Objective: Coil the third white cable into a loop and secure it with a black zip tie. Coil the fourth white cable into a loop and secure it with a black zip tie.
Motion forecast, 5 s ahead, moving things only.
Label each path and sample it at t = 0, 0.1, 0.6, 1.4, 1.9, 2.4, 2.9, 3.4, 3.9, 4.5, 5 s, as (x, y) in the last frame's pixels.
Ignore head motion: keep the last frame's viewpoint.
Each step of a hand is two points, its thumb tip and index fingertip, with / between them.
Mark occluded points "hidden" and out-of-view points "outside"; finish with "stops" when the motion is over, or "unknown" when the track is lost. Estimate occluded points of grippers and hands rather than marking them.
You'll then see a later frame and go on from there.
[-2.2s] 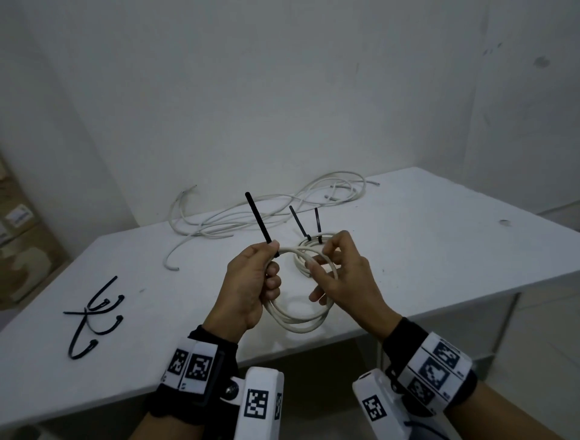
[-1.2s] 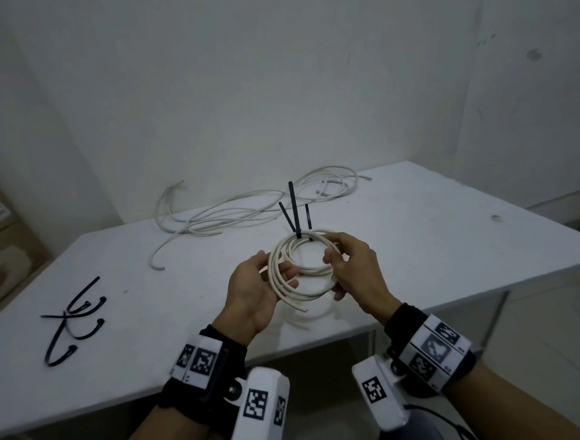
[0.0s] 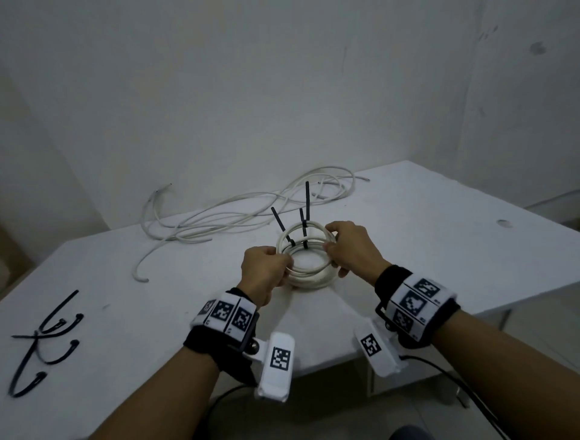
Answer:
coiled white cable with black zip tie: (306, 249) (308, 254) (308, 259) stops
white cable: (257, 210) (257, 210) (257, 210) (257, 210) (288, 174) (286, 134) (305, 109) (320, 199) (286, 270) (287, 252) (280, 255)
left hand: (289, 265)/(289, 262) (293, 268)/(290, 268) (289, 266)/(278, 267) (273, 220)/(265, 217) (250, 196)/(245, 201) (227, 186)/(222, 191) (273, 210)/(284, 195) (284, 190)/(312, 205) (272, 196)/(281, 226) (234, 226)/(254, 225) (239, 203)/(263, 217)
right hand: (331, 245)/(325, 236) (332, 250)/(327, 246) (332, 253)/(333, 251) (325, 203)/(320, 198) (317, 152)/(319, 156) (329, 82)/(333, 90) outside (418, 148)/(428, 150) (272, 203)/(269, 199) (301, 200)/(297, 210) (279, 198)/(299, 210)

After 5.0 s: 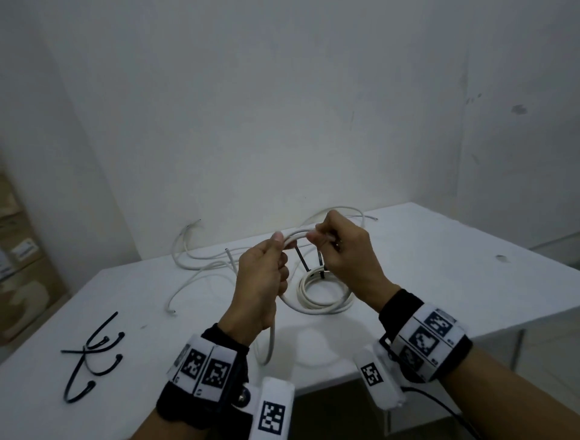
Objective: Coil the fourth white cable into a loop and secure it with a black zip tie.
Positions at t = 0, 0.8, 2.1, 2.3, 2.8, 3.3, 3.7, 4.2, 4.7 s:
white cable: (310, 274) (265, 264) (264, 321) (268, 322) (286, 318) (286, 296) (286, 301) (252, 288) (261, 303)
left hand: (278, 233)/(296, 244) (216, 234)/(228, 239) (240, 284)/(249, 291) (244, 283)/(254, 291) (258, 284)/(274, 291) (261, 254)/(271, 257) (250, 263)/(266, 269) (203, 271)/(221, 274) (216, 289)/(233, 291)
right hand: (310, 230)/(325, 239) (298, 295)/(296, 291) (288, 279)/(276, 280) (284, 274)/(275, 265) (300, 269)/(288, 271) (292, 246)/(280, 248) (285, 257)/(281, 245) (312, 299)/(302, 308) (280, 311)/(272, 304)

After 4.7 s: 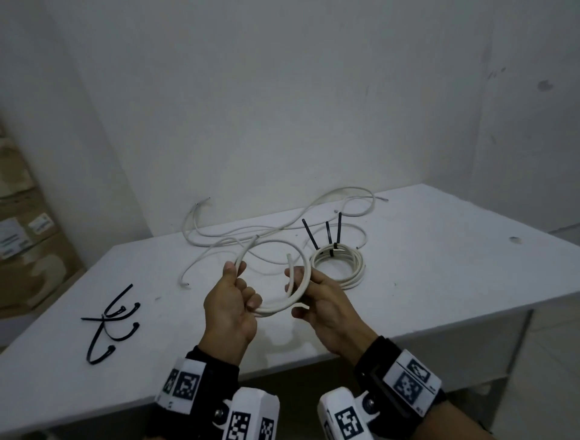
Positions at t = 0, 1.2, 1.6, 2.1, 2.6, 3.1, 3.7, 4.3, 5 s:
white cable: (273, 277) (206, 321) (98, 353) (74, 365) (142, 335) (280, 289) (325, 294) (316, 284) (317, 292)
black zip tie: (120, 338) (120, 338) (120, 338) (117, 337) (150, 262) (281, 292) (329, 243) (328, 243) (330, 250)
left hand: (229, 261)/(246, 264) (165, 285)/(186, 303) (61, 314)/(41, 337) (48, 320)/(22, 342) (116, 299)/(111, 309) (261, 249)/(258, 258) (327, 239)/(339, 234) (305, 248)/(320, 230) (307, 252)/(319, 243)
right hand: (293, 284)/(284, 277) (204, 270)/(208, 281) (143, 296)/(140, 310) (128, 327)/(135, 329) (181, 270)/(183, 271) (324, 317)/(299, 305) (336, 248)/(336, 238) (333, 244)/(334, 229) (334, 253)/(330, 239)

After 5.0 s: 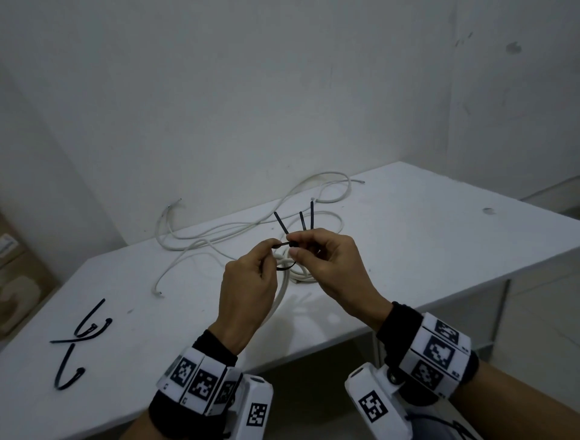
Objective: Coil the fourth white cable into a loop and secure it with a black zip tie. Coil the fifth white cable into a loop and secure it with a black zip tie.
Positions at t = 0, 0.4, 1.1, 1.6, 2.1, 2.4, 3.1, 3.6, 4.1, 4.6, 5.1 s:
white cable: (280, 290) (284, 270) (286, 290) (288, 309) (300, 300) (300, 301) (282, 300) (285, 285) (287, 276) (300, 266) (340, 234)
black zip tie: (287, 246) (290, 248) (292, 251) (284, 255) (299, 226) (299, 217) (260, 225) (240, 219) (248, 218) (278, 210) (326, 188)
left hand: (266, 251)/(280, 239) (271, 254)/(280, 240) (281, 253)/(290, 238) (302, 248)/(309, 227) (296, 238)/(306, 250) (293, 237)/(308, 248) (264, 244)/(273, 248) (251, 234)/(262, 241) (261, 251)/(263, 249) (279, 280)/(277, 268) (324, 243)/(321, 244)
right hand: (292, 249)/(288, 234) (296, 249)/(292, 236) (293, 256)/(286, 242) (285, 238)/(291, 242) (295, 192)/(298, 199) (286, 213)/(284, 221) (303, 254)/(301, 254) (300, 258)/(307, 253) (308, 248)/(314, 241) (322, 251)/(326, 244) (360, 228)/(365, 222)

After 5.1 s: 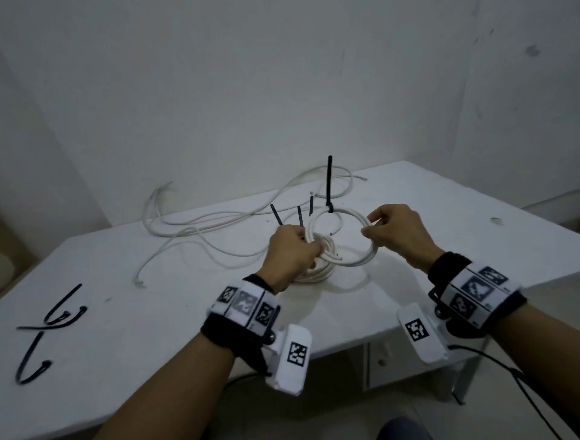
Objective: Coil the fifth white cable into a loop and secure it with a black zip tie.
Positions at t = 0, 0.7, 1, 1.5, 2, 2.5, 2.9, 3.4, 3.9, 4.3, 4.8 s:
white cable: (342, 236) (381, 251) stops
black zip tie: (329, 183) (366, 211) stops
white cable: (222, 250) (222, 250) (222, 250) (178, 203) (75, 83) (100, 160) hidden (116, 189) (123, 235) hidden hidden
left hand: (323, 244)/(319, 245) (353, 237)/(353, 236) (265, 239)/(269, 221) (224, 208)/(222, 214) (159, 97)/(172, 115) (172, 142)/(182, 150) (218, 123)/(220, 142) (175, 150)/(187, 170) (180, 168)/(182, 182) (218, 184)/(210, 199) (200, 194)/(197, 210)
right hand: (363, 230)/(368, 224) (393, 229)/(405, 226) (325, 224)/(328, 225) (234, 243)/(239, 220) (245, 160)/(252, 172) (268, 113)/(265, 140) (263, 150)/(271, 162) (289, 181)/(287, 186) (234, 211)/(238, 219) (227, 182)/(227, 200) (245, 192)/(240, 192)

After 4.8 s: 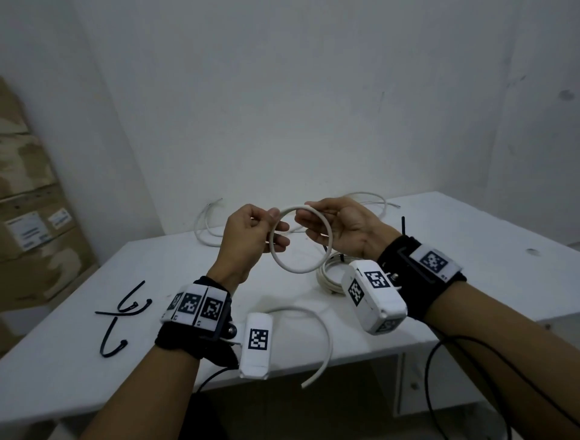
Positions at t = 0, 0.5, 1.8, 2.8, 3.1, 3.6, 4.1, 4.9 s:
white cable: (301, 240) (286, 248) (248, 246) (284, 298) (313, 301) (318, 301) (311, 300) (322, 298)
left hand: (275, 206)/(271, 219) (265, 207)/(260, 220) (215, 213)/(216, 217) (274, 267)/(268, 278) (308, 266)/(307, 276) (316, 263)/(315, 269) (306, 256)/(307, 261) (297, 255)/(317, 255)
right hand: (309, 208)/(306, 207) (302, 208)/(296, 226) (266, 321)/(266, 319) (317, 249)/(311, 249) (319, 250)/(319, 256) (311, 245)/(306, 260) (311, 243)/(304, 258) (307, 242)/(319, 255)

